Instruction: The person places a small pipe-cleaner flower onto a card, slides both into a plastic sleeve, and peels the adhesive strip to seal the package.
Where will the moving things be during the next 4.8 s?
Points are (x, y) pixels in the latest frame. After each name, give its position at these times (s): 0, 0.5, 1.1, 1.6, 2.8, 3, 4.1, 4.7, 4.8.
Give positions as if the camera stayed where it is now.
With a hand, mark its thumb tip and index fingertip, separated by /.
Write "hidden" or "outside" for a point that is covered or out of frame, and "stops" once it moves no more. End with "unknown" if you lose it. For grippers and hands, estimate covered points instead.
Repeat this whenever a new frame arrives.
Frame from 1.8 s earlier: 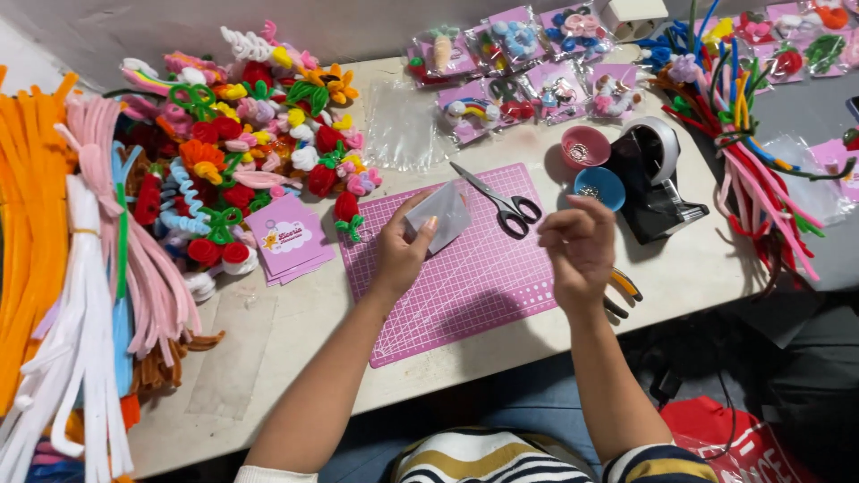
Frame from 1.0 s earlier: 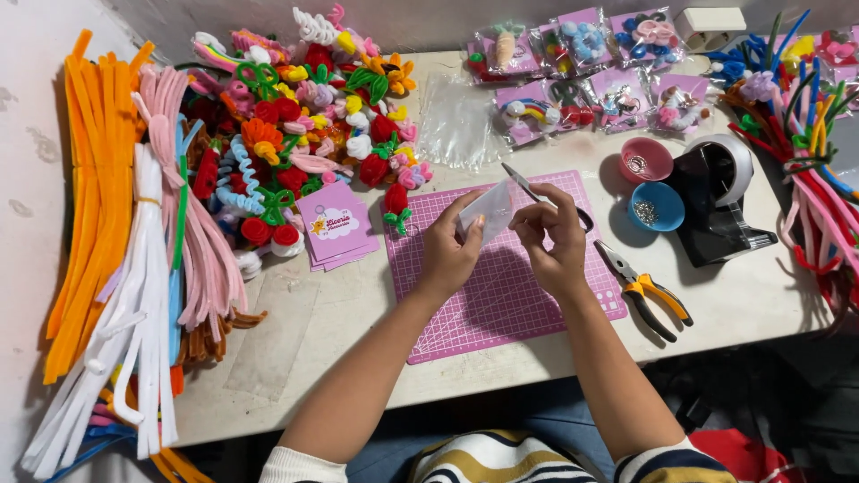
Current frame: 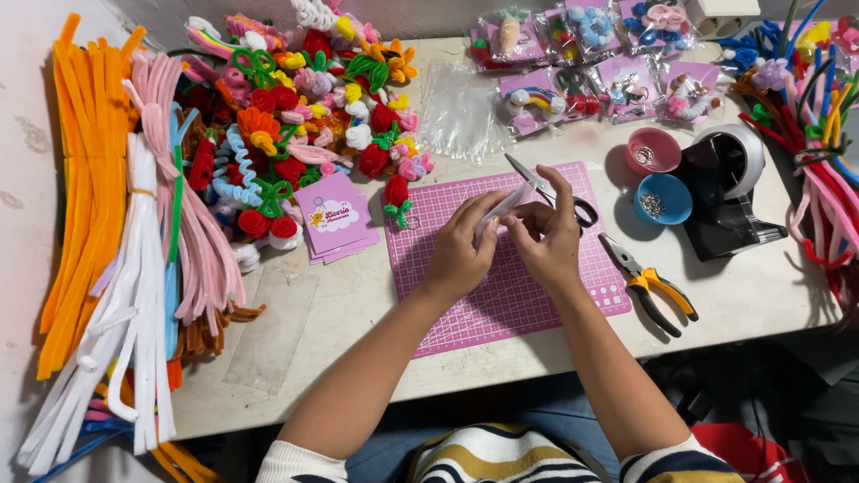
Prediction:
packaged orange flower with card: (506, 205) (501, 206) (474, 189) (577, 151) (542, 49) stops
black-handled scissors: (553, 196) (553, 196) (553, 196) (553, 196) (553, 196) (553, 196) (572, 175) (591, 195) (591, 195)
left hand: (492, 222)/(505, 191) (492, 220)/(504, 187) (479, 201)/(462, 162) (530, 244)/(513, 182) (524, 268)/(515, 224) (526, 273)/(515, 230) (521, 270)/(493, 208) (508, 269)/(485, 202) (506, 269)/(482, 200)
right hand: (507, 217)/(542, 167) (504, 213)/(524, 177) (470, 247)/(478, 198) (595, 170)/(609, 149) (588, 80)/(582, 66) (538, 170)/(530, 152) (548, 178)/(540, 152) (502, 207)/(488, 185) (498, 199)/(491, 181)

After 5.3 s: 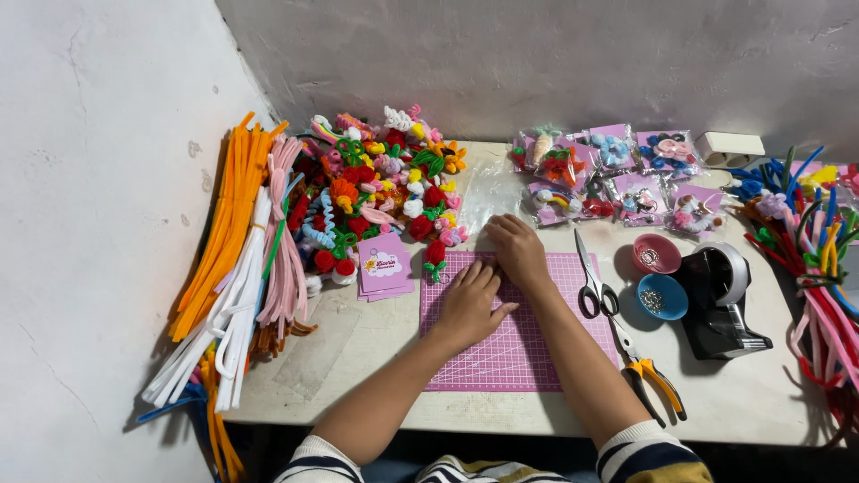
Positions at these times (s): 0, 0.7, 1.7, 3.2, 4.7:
clear plastic sleeve: (486, 215) (482, 240) (498, 276) (550, 277) (549, 273)
left hand: (514, 308)/(499, 279) (471, 233)/(469, 215) (493, 264)/(491, 240) (506, 251)/(489, 218) (528, 328)/(527, 294)
right hand: (490, 233)/(485, 227) (497, 240)/(488, 250) (508, 251)/(508, 236) (567, 243)/(566, 238) (571, 238)/(568, 231)

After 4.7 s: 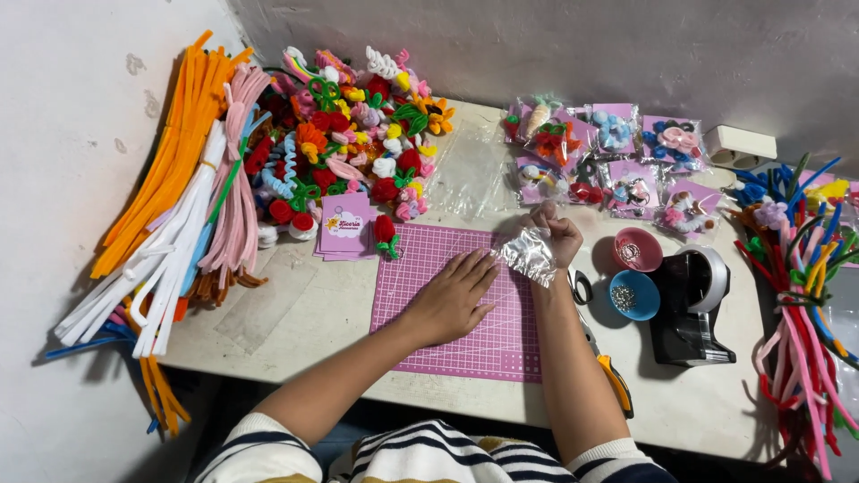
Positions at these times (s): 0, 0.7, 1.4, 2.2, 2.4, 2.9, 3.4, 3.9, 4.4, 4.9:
clear plastic sleeve: (526, 255) (525, 251) (514, 255) (479, 247) (471, 246) (469, 265) (465, 268) (474, 282) stops
red pipe-cleaner tulip with green leaves: (385, 235) (391, 237) (378, 207) (368, 183) stops
pink pipe-cleaner flower: (411, 207) (411, 207) (411, 207) (411, 207) (411, 207) (411, 207) (411, 207) (407, 203) (441, 226) (441, 226)
left hand: (493, 309)/(497, 274) (403, 247)/(389, 211) (432, 198)/(416, 187) (460, 233)/(460, 226) (467, 239)/(455, 242) (471, 257)/(448, 259) (461, 233)/(449, 241) (414, 193)/(411, 186) (392, 188)/(378, 165) (324, 155)/(330, 142)
right hand: (555, 221)/(554, 214) (555, 221)/(550, 205) (540, 223)/(535, 205) (488, 226)/(491, 202) (488, 237)/(484, 218) (481, 240)/(482, 243) (487, 239)/(480, 244) (484, 236)/(483, 244) (482, 235)/(483, 242) (481, 229)/(482, 236)

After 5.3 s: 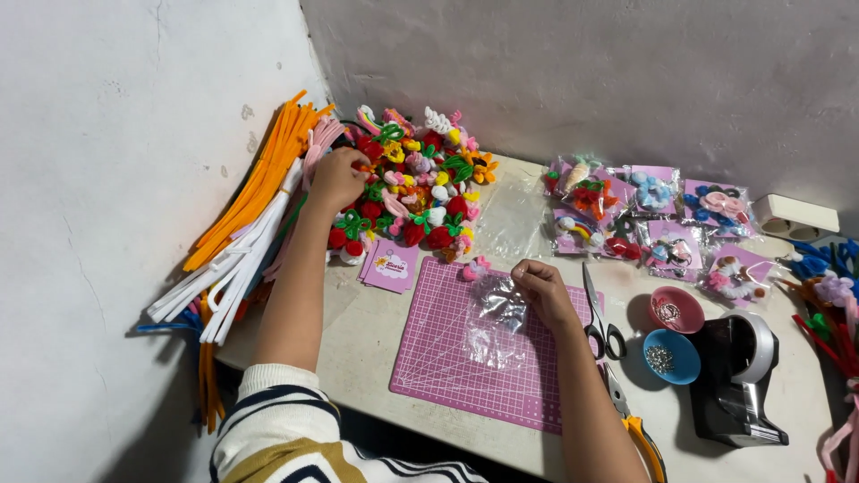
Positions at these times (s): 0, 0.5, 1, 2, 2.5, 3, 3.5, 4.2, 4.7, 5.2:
pipe-cleaner cherries with green loops: (383, 138) (383, 138) (383, 138) (386, 140) (387, 141) (362, 138) (357, 145) hidden hidden hidden
orange pipe-cleaner flower: (364, 166) (350, 148) hidden hidden hidden hidden hidden hidden hidden hidden
yellow pipe-cleaner flower: (395, 152) (395, 152) (395, 152) (395, 152) (395, 152) (395, 152) (395, 152) (395, 152) (386, 171) (404, 170)
left hand: (364, 175)/(370, 167) (366, 196)/(376, 180) (363, 168)/(356, 160) (393, 180)/(401, 157) (372, 148)/(374, 140) (359, 145)/(357, 129) (368, 150)/(354, 137) (398, 156)/(404, 155) (384, 172)/(384, 160) (418, 178)/(409, 159)

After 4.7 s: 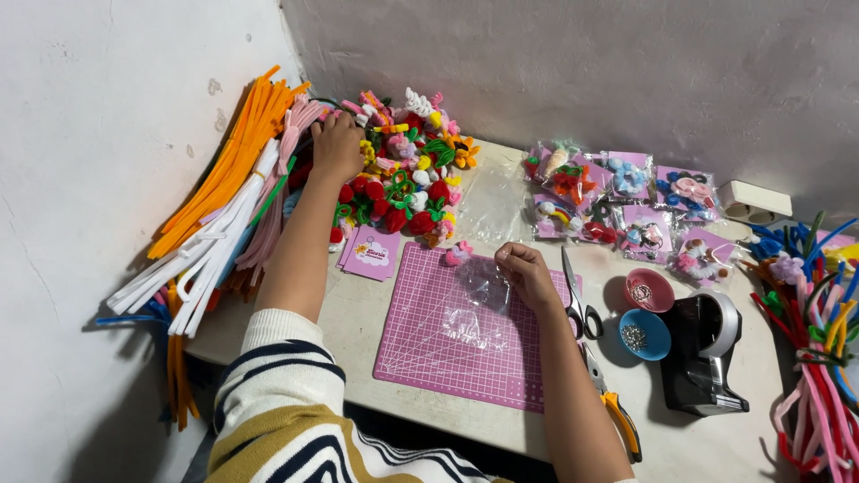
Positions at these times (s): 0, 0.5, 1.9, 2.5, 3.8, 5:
clear plastic sleeve: (478, 303) (479, 305) (482, 316) (494, 323) stops
yellow pipe-cleaner flower: (366, 152) (391, 146) (459, 233) (466, 254) (480, 269) (482, 274)
purple logo card: (372, 254) (372, 254) (372, 254) (372, 254) (375, 255) (466, 246)
left hand: (362, 155)/(361, 141) (399, 159)/(389, 139) (474, 250)/(472, 243) (481, 258)/(474, 254) (380, 269)/(357, 223) (454, 254)/(454, 240)
right hand: (497, 254)/(499, 261) (499, 255)/(501, 263) (483, 271)/(485, 269) (484, 267)/(490, 255) (486, 267)/(488, 253) (483, 275)/(486, 265)

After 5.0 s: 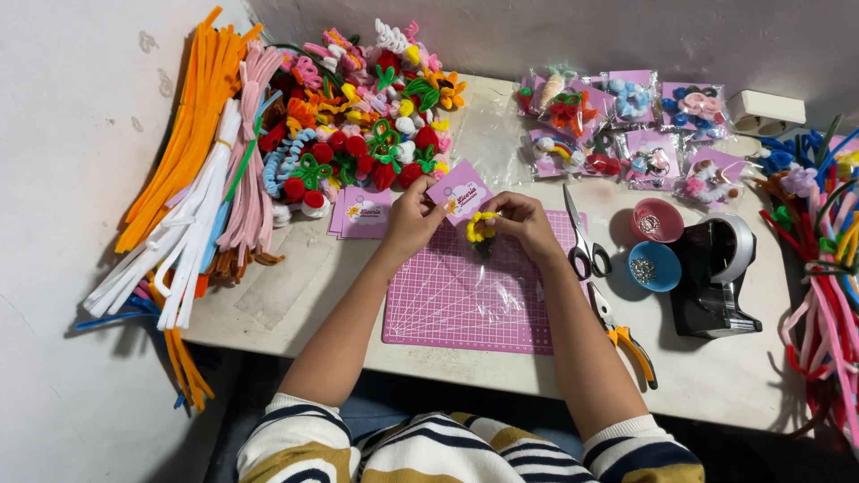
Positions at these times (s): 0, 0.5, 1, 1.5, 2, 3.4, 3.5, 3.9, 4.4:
clear plastic sleeve: (494, 271) (494, 274) (487, 271) (499, 269) (497, 270) (488, 207) (490, 206) stops
yellow pipe-cleaner flower: (482, 227) (481, 230) (478, 225) (485, 229) (489, 247) (468, 219) stops
purple logo card: (459, 195) (465, 200) (461, 196) (455, 205) (466, 214) (505, 191) (509, 191) (520, 184) (516, 188)
left hand: (448, 205)/(445, 190) (452, 214)/(455, 190) (453, 209)/(450, 181) (445, 212)/(446, 187) (464, 223)/(462, 199) (470, 242)/(463, 178) (468, 240)/(470, 190) (459, 235)/(467, 197) (455, 235)/(464, 201)
right hand: (480, 224)/(483, 213) (476, 226)/(479, 218) (475, 222)/(477, 208) (481, 217)/(485, 210) (472, 220)/(475, 195) (531, 182)/(541, 181) (536, 180)/(548, 179) (548, 178)/(562, 178) (546, 182)/(559, 181)

